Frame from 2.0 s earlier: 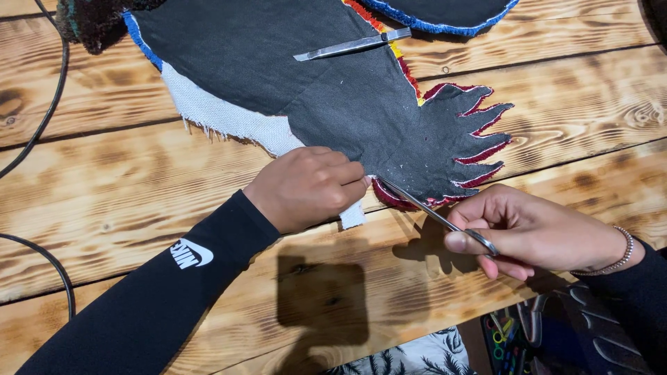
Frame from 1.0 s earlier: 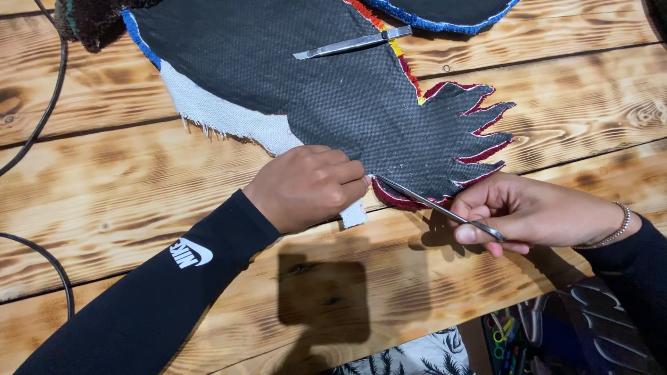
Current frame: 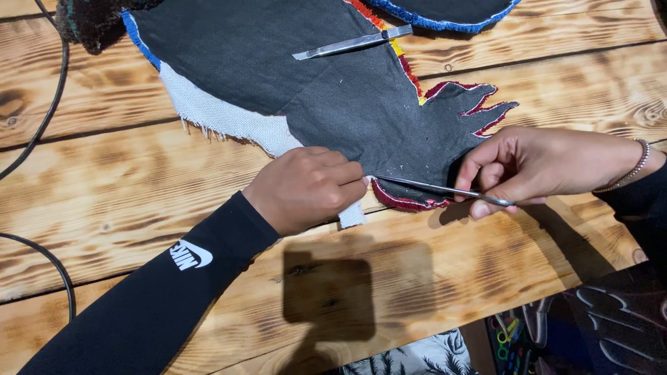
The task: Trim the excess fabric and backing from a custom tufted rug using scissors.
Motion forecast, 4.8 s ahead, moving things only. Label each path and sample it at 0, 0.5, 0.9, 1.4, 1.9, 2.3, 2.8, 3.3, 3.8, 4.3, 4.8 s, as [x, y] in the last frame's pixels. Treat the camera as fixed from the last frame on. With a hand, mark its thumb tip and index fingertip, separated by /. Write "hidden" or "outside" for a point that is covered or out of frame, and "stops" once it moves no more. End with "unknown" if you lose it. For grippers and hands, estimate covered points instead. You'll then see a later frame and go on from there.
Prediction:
silver metal scissors: [443, 190] [444, 183] [441, 183] [442, 180] [441, 183] [454, 177] [432, 183] [424, 184] [429, 180] [443, 199] [446, 208]
left hand: [348, 191]/[347, 190] [349, 189]/[343, 191] [345, 191]/[344, 190] [353, 194]/[351, 188] [364, 197]/[346, 196] [359, 190]/[354, 177] [357, 181]/[350, 181] [354, 178]/[346, 179] [354, 175]/[347, 172] [362, 189]/[360, 178] [362, 192]/[360, 184]
right hand: [478, 214]/[466, 203] [476, 203]/[467, 196] [475, 203]/[473, 201] [475, 198]/[478, 201] [474, 199]/[478, 203] [488, 204]/[501, 199] [479, 208]/[467, 181] [468, 208]/[458, 183] [476, 207]/[455, 176] [482, 226]/[499, 217] [465, 232]/[497, 238]

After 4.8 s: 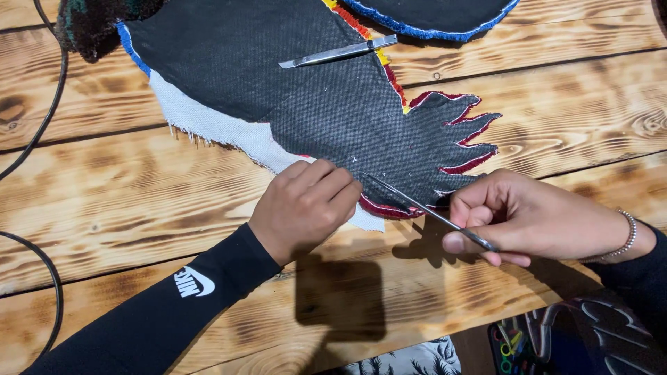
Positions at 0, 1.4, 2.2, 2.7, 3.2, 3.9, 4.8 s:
silver metal scissors: [435, 215] [420, 236] [415, 251] [407, 255] [408, 250] [410, 247] [407, 243]
left hand: [352, 196]/[350, 189] [352, 198]/[349, 187] [354, 199]/[352, 189] [355, 199]/[352, 189] [357, 205]/[356, 192] [357, 209]/[359, 193] [356, 212]/[356, 198]
right hand: [453, 239]/[485, 246] [434, 251]/[440, 283] [423, 269]/[437, 302] [418, 277]/[427, 310] [424, 266]/[421, 299] [425, 261]/[420, 296] [425, 254]/[418, 291]

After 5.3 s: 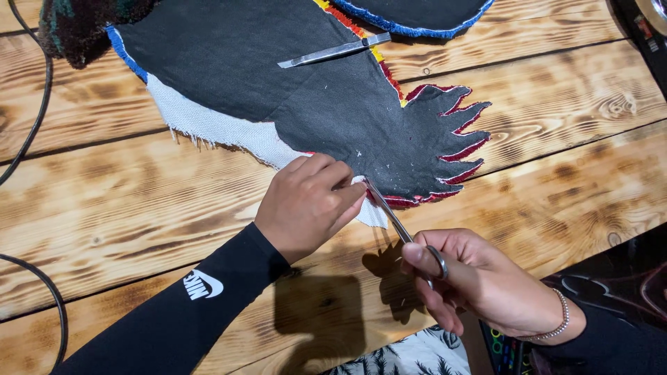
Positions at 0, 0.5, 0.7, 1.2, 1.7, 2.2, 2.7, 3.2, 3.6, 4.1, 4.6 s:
silver metal scissors: [403, 233] [390, 240] [389, 243] [386, 240] [385, 238] [389, 238] [396, 237] [422, 226] [448, 211] [452, 204] [450, 200]
left hand: [362, 201]/[360, 188] [360, 201]/[354, 192] [360, 202]/[354, 193] [360, 191]/[356, 179] [359, 191]/[355, 179] [357, 192]/[355, 180] [358, 188]/[356, 176] [349, 151]/[341, 154] [348, 161]/[345, 145] [378, 168]/[371, 167] [330, 190]/[330, 170]
right hand: [413, 248]/[422, 284] [393, 272]/[400, 290] [387, 274]/[393, 287] [389, 275]/[395, 286] [391, 272]/[396, 283] [390, 273]/[406, 287] [401, 269]/[411, 286] [430, 259]/[445, 274] [456, 240]/[454, 250] [462, 236]/[458, 241] [462, 242]/[477, 239]

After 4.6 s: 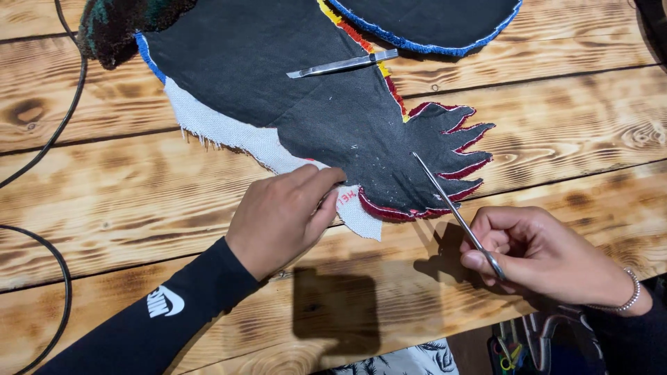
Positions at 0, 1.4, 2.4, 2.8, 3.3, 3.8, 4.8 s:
silver metal scissors: [459, 217] [412, 176] [422, 172] [416, 174] [412, 174] [408, 169] [406, 166]
black-backed tufted rug with white excess fabric: [310, 104] [294, 97] stops
left hand: [335, 199]/[337, 180] [318, 225]/[327, 197] [317, 209]/[327, 190] [337, 207]/[323, 196] [335, 207]/[323, 197] [328, 212]/[332, 195] [316, 211]/[332, 197]
right hand: [468, 261]/[485, 259] [448, 186]/[463, 179] [459, 189]/[472, 189] [453, 177]/[460, 197] [447, 175]/[456, 192] [441, 172]/[454, 183] [442, 173]/[458, 176]

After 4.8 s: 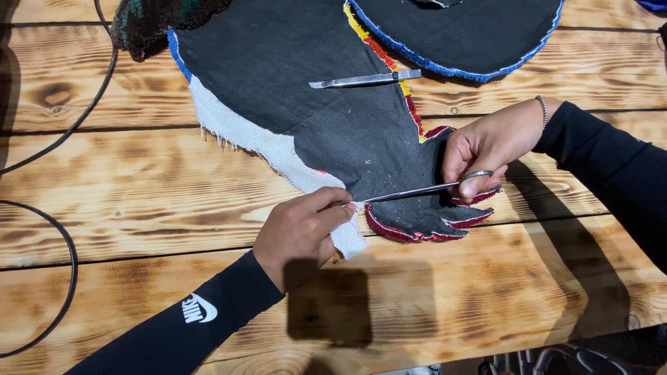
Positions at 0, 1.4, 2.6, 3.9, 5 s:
silver metal scissors: [428, 189] [428, 191] [428, 198] [426, 201] [434, 215]
left hand: [334, 223]/[352, 212] [339, 225]/[350, 214] [331, 225]/[350, 214] [345, 218]/[345, 206] [347, 196]/[354, 192]
right hand: [465, 200]/[481, 204] [465, 200]/[493, 194] [461, 212]/[481, 215] [456, 220]/[479, 223] [471, 245]/[456, 227]

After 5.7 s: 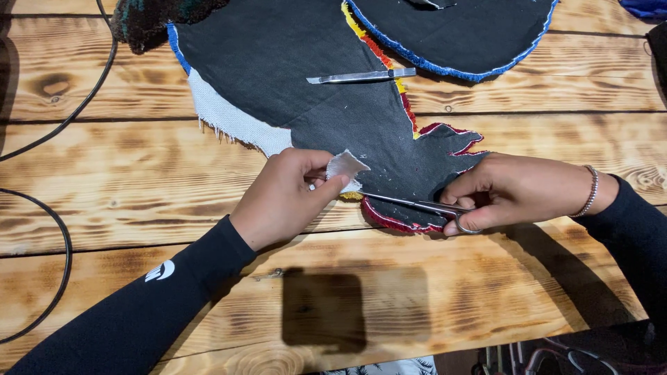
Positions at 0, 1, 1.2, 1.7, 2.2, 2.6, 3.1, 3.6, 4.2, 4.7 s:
silver metal scissors: [423, 206] [423, 203] [424, 204] [421, 203] [418, 203] [419, 202] [420, 201] [415, 199] [410, 204] [407, 208]
right hand: [448, 240]/[447, 227] [450, 236]/[459, 225] [459, 233]/[475, 223] [453, 234]/[457, 225] [450, 233]/[457, 223] [450, 232]/[460, 223] [453, 231]/[457, 224] [448, 229]/[452, 221] [443, 235]/[449, 224] [435, 241]/[460, 221]

